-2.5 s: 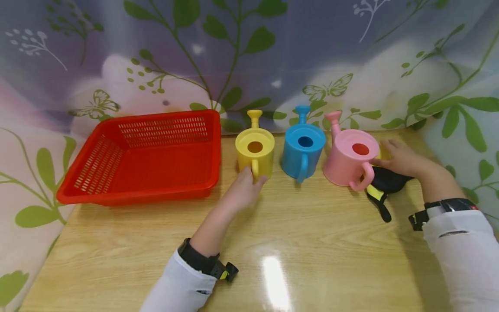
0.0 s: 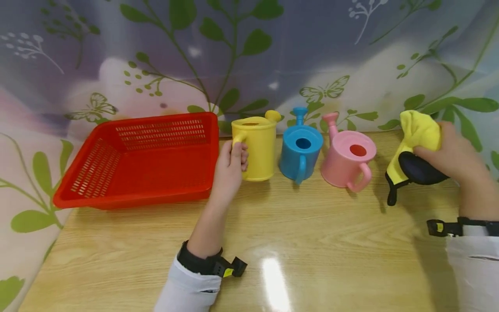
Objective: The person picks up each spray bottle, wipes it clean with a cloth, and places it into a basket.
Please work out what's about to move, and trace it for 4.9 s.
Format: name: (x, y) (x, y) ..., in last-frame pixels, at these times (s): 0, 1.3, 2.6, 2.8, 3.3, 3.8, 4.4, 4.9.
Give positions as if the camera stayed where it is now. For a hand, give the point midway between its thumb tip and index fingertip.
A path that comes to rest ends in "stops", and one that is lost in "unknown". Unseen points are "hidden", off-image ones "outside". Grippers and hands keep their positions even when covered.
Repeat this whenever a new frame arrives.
yellow watering can: (255, 149) (263, 167) (261, 166) (258, 165) (255, 156) (251, 156) (257, 159) (263, 169)
yellow and black cloth: (416, 152) (292, 176) (287, 183) (287, 186) (288, 201) (292, 219) (292, 206) (295, 176)
left hand: (244, 146) (243, 158) (246, 159) (242, 158) (233, 153) (227, 152) (234, 155) (241, 160)
right hand: (418, 135) (294, 158) (269, 168) (266, 171) (265, 187) (264, 204) (269, 190) (281, 158)

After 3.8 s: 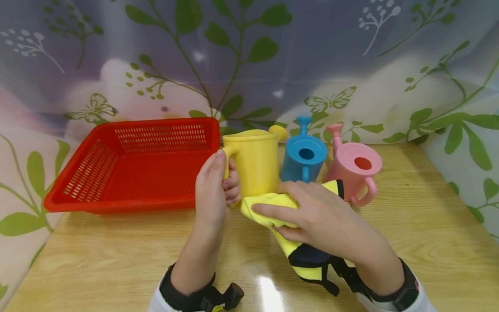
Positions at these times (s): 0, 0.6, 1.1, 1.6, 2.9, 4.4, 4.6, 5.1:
yellow watering can: (253, 166) (261, 169) (266, 180) (263, 178) (257, 169) (268, 178) (266, 176) (253, 168)
yellow and black cloth: (295, 234) (295, 220) (300, 189) (298, 190) (295, 209) (306, 172) (304, 173) (295, 183)
left hand: (228, 160) (236, 163) (243, 169) (239, 166) (226, 161) (235, 166) (231, 165) (216, 160)
right hand: (266, 216) (272, 202) (286, 169) (285, 173) (278, 213) (300, 155) (297, 159) (285, 178)

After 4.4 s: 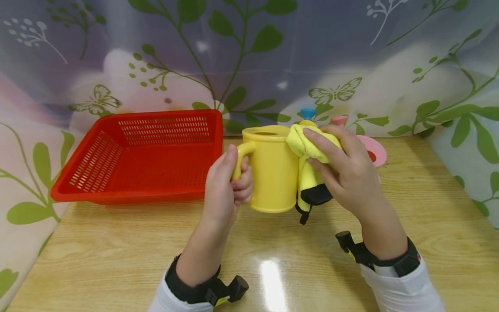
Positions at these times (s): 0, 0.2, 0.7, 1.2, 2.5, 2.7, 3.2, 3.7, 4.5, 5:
yellow watering can: (272, 170) (270, 168) (257, 160) (251, 156) (268, 165) (272, 168) (269, 166) (259, 160) (249, 155) (253, 155)
yellow and black cloth: (310, 165) (309, 166) (299, 176) (298, 183) (312, 174) (314, 170) (310, 164) (299, 168) (300, 181) (303, 182)
left hand: (239, 158) (235, 158) (220, 152) (215, 150) (231, 156) (236, 157) (233, 157) (221, 153) (209, 151) (213, 152)
right hand: (305, 148) (301, 151) (289, 170) (290, 182) (300, 158) (306, 151) (304, 145) (291, 159) (294, 182) (294, 176)

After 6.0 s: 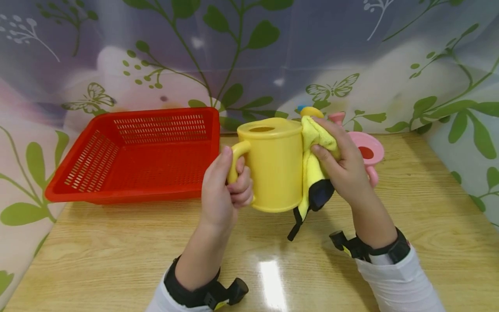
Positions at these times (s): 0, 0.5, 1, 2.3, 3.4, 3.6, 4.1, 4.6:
yellow watering can: (272, 166) (267, 162) (250, 153) (274, 163) (270, 160) (263, 155) (260, 153) (277, 163)
yellow and black cloth: (315, 163) (310, 167) (301, 179) (319, 168) (314, 168) (312, 173) (312, 178) (321, 169)
left hand: (233, 161) (226, 157) (206, 153) (231, 161) (226, 160) (218, 157) (213, 157) (231, 163)
right hand: (310, 135) (302, 139) (291, 162) (309, 141) (304, 140) (297, 145) (296, 150) (309, 138)

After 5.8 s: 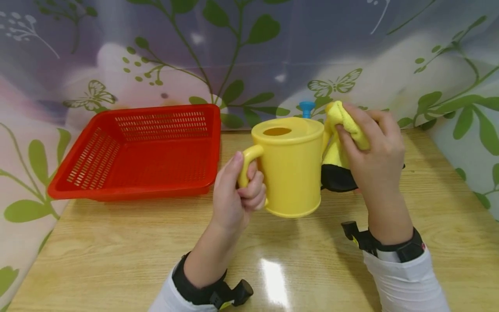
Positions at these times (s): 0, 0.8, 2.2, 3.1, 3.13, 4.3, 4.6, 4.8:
yellow watering can: (289, 167) (274, 157) (259, 146) (262, 151) (262, 152) (268, 156) (266, 156) (262, 155)
yellow and black cloth: (339, 147) (320, 167) (346, 168) (348, 163) (348, 163) (347, 167) (337, 176) (335, 177)
left hand: (243, 168) (229, 161) (246, 164) (267, 178) (268, 180) (282, 193) (280, 193) (277, 191)
right hand: (337, 118) (305, 137) (330, 139) (338, 133) (338, 133) (333, 140) (325, 150) (305, 155)

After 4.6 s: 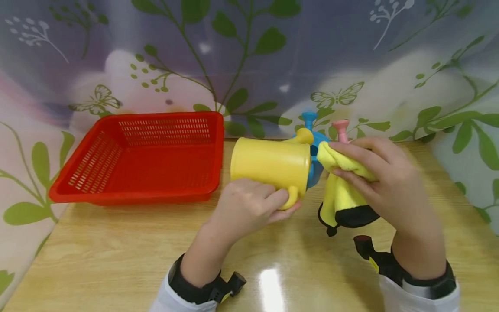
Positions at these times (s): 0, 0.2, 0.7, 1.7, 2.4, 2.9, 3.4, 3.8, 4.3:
yellow watering can: (271, 164) (267, 163) (268, 162) (264, 178) (256, 165) (263, 164) (262, 163) (261, 168) (263, 175)
yellow and black cloth: (342, 185) (340, 187) (393, 138) (313, 127) (333, 128) (383, 136) (377, 125) (339, 122) (311, 125)
right hand: (330, 160) (310, 164) (310, 158) (250, 157) (273, 175) (318, 167) (304, 165) (275, 162) (244, 156)

